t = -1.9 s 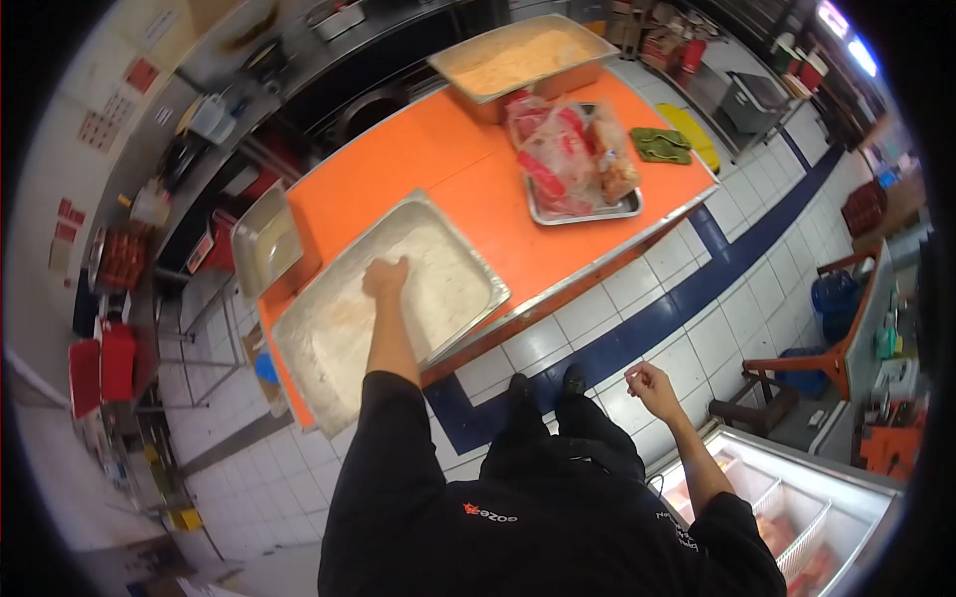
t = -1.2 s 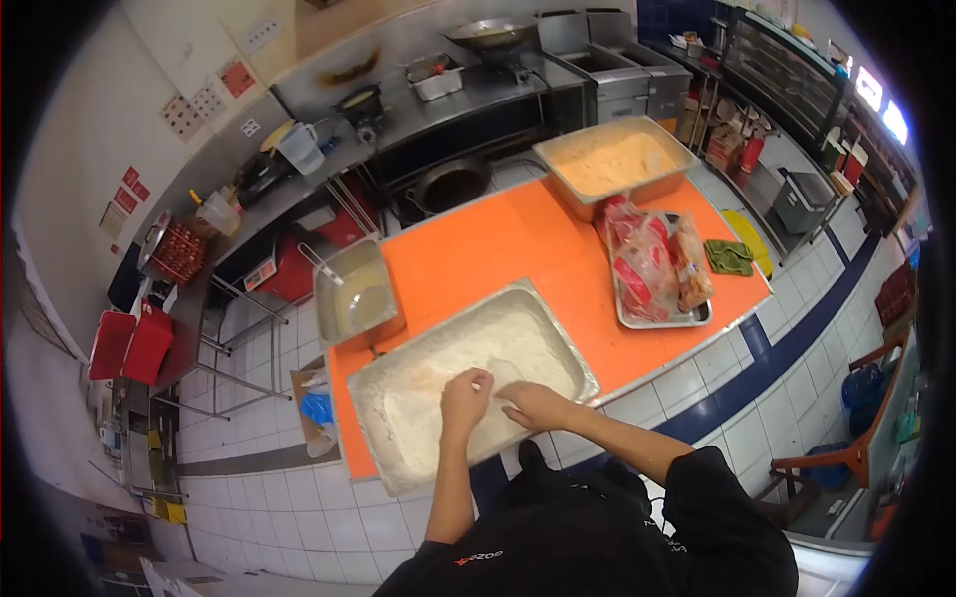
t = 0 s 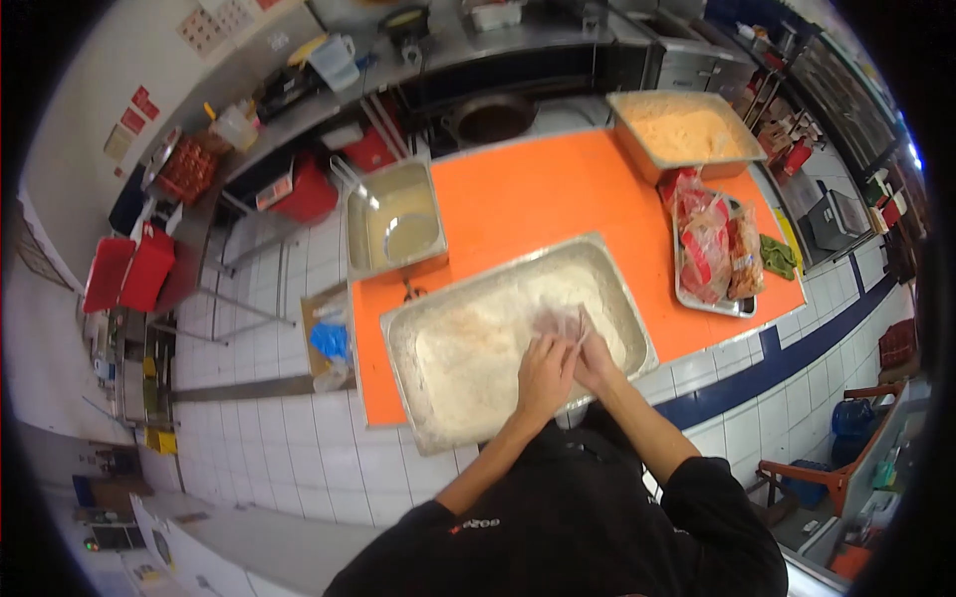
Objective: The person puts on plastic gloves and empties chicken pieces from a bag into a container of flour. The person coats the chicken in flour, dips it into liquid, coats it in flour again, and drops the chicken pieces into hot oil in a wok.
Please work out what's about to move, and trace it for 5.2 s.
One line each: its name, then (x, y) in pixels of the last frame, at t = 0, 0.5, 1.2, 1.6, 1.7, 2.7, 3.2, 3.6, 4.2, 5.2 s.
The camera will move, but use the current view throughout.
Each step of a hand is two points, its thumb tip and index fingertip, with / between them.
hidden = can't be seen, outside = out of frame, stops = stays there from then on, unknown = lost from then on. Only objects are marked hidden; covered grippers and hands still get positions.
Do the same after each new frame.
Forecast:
left hand: (574, 349)/(570, 346) (584, 360)/(581, 356) (584, 372)/(582, 374) (580, 371)/(579, 369) (564, 368)/(566, 362) (485, 344)/(499, 342) (476, 335)/(494, 329) (467, 321)/(484, 306) (448, 305)/(479, 288) (458, 331)/(486, 317)
right hand: (582, 308)/(547, 312) (573, 316)/(557, 299) (562, 312)/(549, 300) (566, 295)/(553, 288) (572, 292)/(561, 281) (494, 358)/(505, 356) (499, 383)/(490, 369) (504, 371)/(503, 363) (500, 359)/(498, 355) (512, 343)/(510, 337)

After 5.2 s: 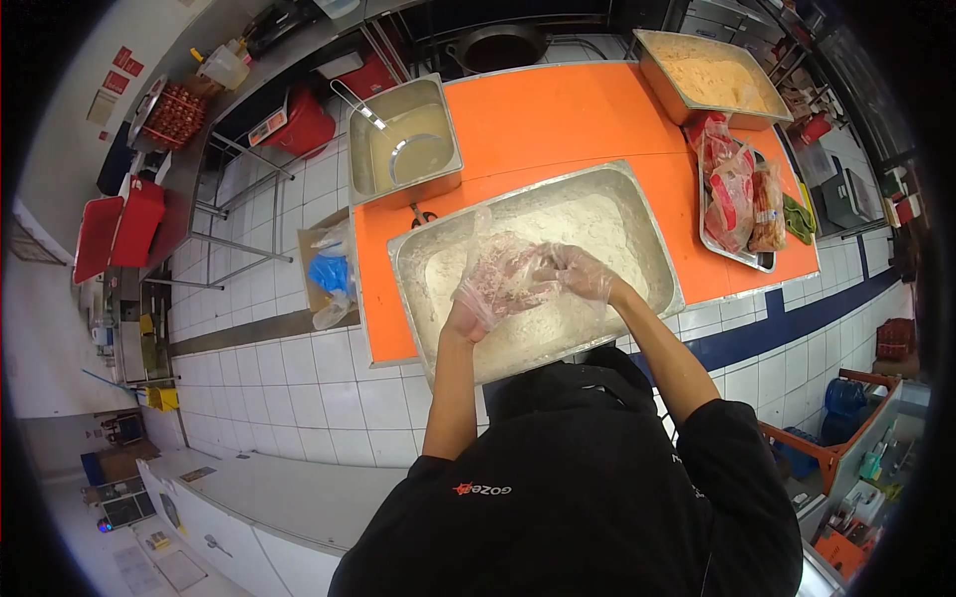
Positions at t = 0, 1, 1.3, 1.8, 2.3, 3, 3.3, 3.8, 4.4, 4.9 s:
left hand: (482, 255)/(512, 241) (518, 262)/(530, 248) (511, 251)/(539, 244) (511, 234)/(540, 221) (514, 225)/(550, 223) (485, 218)/(514, 201) (557, 252)/(563, 217) (478, 218)/(499, 182) (475, 210)/(475, 166) (542, 225)/(524, 178)
right hand: (538, 271)/(535, 264) (535, 301)/(536, 289) (533, 305)/(536, 299) (532, 311)/(530, 304) (529, 310)/(521, 301) (564, 259)/(555, 255) (580, 229)/(572, 229) (564, 229)/(564, 230) (554, 240)/(555, 236) (520, 279)/(525, 256)

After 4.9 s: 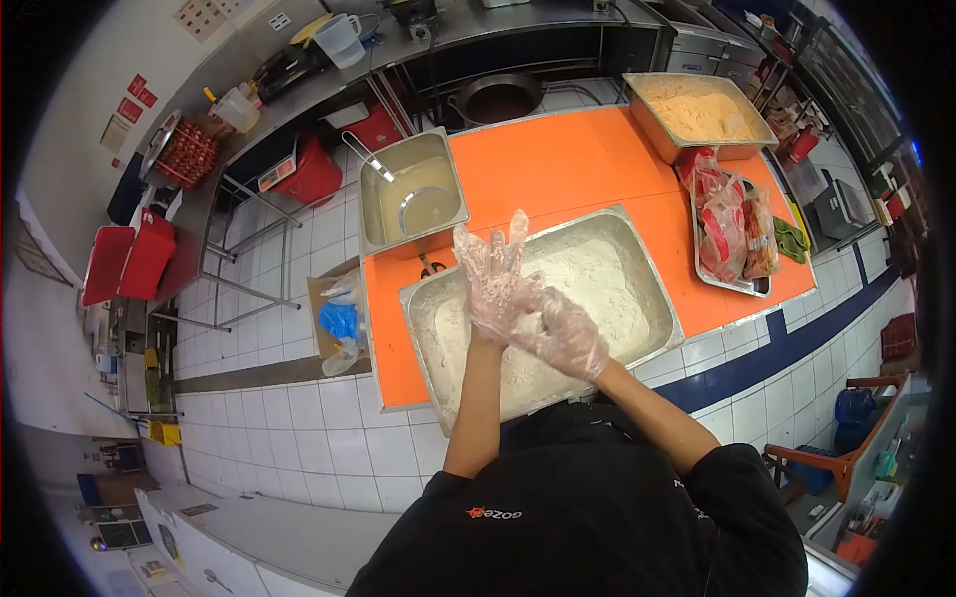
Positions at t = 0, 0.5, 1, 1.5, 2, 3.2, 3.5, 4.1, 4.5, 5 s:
clear plastic bag of raw chicken: (759, 233) (759, 233) (759, 233) (759, 233) (759, 233) (760, 234) (788, 218) (710, 212) (587, 282) (542, 303)
left hand: (545, 271)/(527, 228) (474, 260)/(480, 235) (508, 255)/(501, 229) (496, 249)/(530, 245) (465, 269)/(503, 247) (619, 266)/(606, 266) (642, 243)/(626, 243) (683, 167)/(660, 166) (541, 209)/(539, 209) (487, 206)/(499, 237)
right hand: (526, 322)/(530, 300) (524, 326)/(525, 317) (540, 315)/(541, 305) (528, 335)/(519, 324) (545, 371)/(539, 365) (758, 227)/(767, 224) (790, 223)/(789, 211) (724, 236)/(696, 194) (601, 294)/(575, 237) (531, 287)/(504, 243)

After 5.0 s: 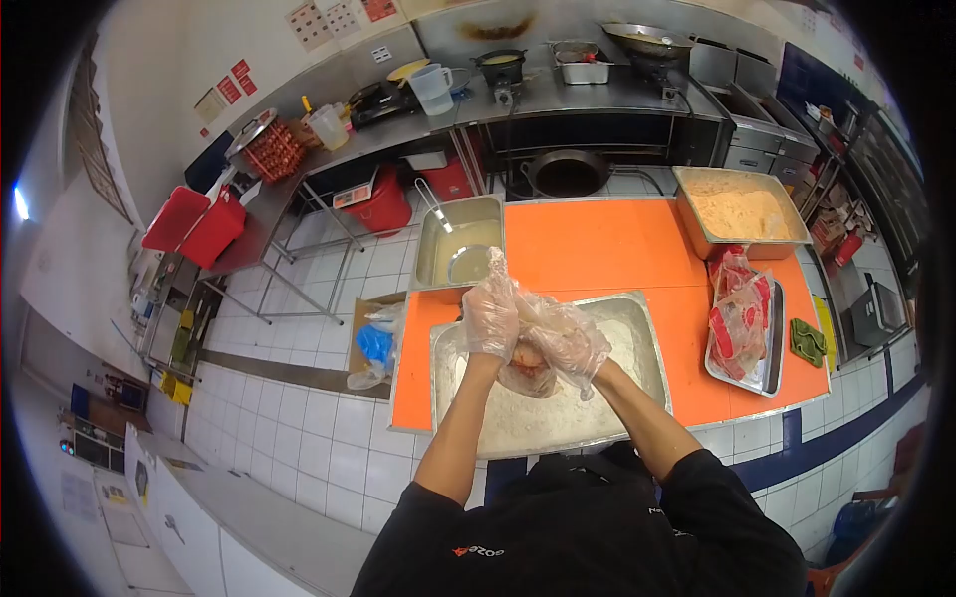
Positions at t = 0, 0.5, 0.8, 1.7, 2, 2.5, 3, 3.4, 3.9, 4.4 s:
clear plastic bag of raw chicken: (529, 352) (536, 368) (531, 361) (537, 376) (529, 374) (518, 333) (501, 338) (492, 323) (496, 328) (494, 336)
left hand: (502, 268)/(510, 295) (498, 275)/(509, 304) (501, 267)/(512, 300) (488, 356)/(501, 352) (461, 331)/(497, 344) (497, 357)/(540, 339) (444, 345)/(478, 316) (457, 343)/(481, 316) (495, 336)/(510, 322) (508, 331)/(520, 323)
right hand: (520, 336)/(510, 299) (517, 357)/(521, 351) (520, 355)/(532, 355) (552, 352)/(591, 363) (529, 343)/(560, 357) (541, 324)/(533, 334) (546, 369)/(549, 341) (515, 345)/(505, 313) (545, 370)/(543, 345) (550, 367)/(552, 354)

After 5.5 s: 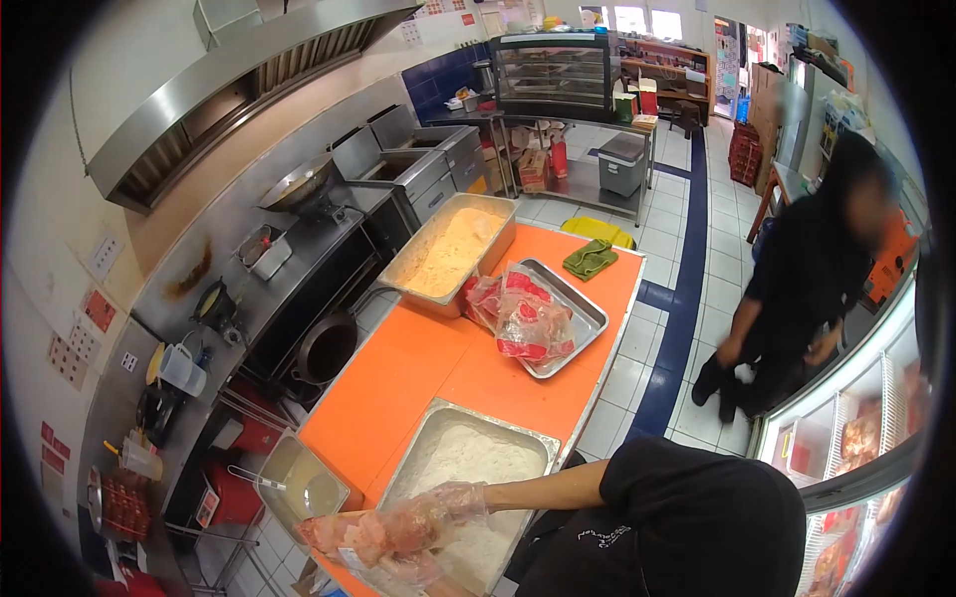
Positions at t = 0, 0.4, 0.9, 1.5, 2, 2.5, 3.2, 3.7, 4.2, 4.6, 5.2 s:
clear plastic bag of raw chicken: (366, 537) (370, 530) (372, 521) (365, 531) (355, 533) (369, 534) (384, 524) (401, 510) (356, 515) (353, 520) (357, 535)
left hand: (375, 527)/(382, 517) (373, 527)/(381, 518) (365, 536)/(374, 535) (347, 543)/(345, 532) (332, 546)/(334, 523) (350, 548)/(349, 527) (368, 540)/(366, 519) (373, 541)/(382, 506) (346, 552)/(338, 527) (352, 550)/(345, 531) (359, 557)/(352, 542)
right hand: (419, 515)/(404, 515) (428, 528)/(408, 521) (428, 517)/(411, 505) (405, 519)/(403, 512) (400, 519)/(390, 518) (397, 540)/(386, 518) (392, 530)/(375, 507) (434, 499)/(411, 479) (420, 496)/(415, 488) (394, 520)/(381, 498) (391, 545)/(381, 526)

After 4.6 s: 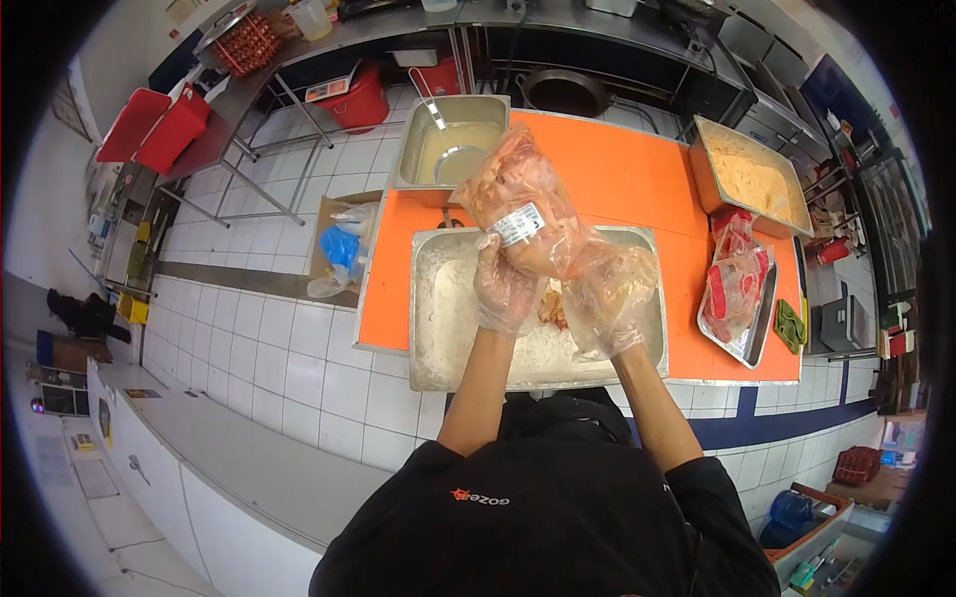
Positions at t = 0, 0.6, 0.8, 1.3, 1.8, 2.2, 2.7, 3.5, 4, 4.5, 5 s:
clear plastic bag of raw chicken: (533, 219) (527, 235) (526, 234) (525, 253) (540, 250) (545, 259) (544, 265) (575, 268) (574, 253) (569, 245) (550, 231)
left hand: (488, 237)/(505, 217) (492, 251)/(500, 232) (496, 248)/(501, 227) (501, 253)/(500, 234) (526, 263)/(521, 251) (517, 255)/(519, 241) (499, 262)/(515, 245) (535, 268)/(543, 248) (535, 257)/(539, 230) (530, 249)/(537, 220) (509, 227)/(514, 203)
right hand: (577, 269)/(579, 237) (560, 285)/(557, 257) (557, 290)/(559, 267) (550, 307)/(559, 273) (556, 300)/(558, 276) (574, 309)/(582, 267) (617, 281)/(598, 273) (601, 289)/(585, 262) (604, 270)/(590, 232) (606, 256)/(594, 225) (637, 236)/(631, 225)

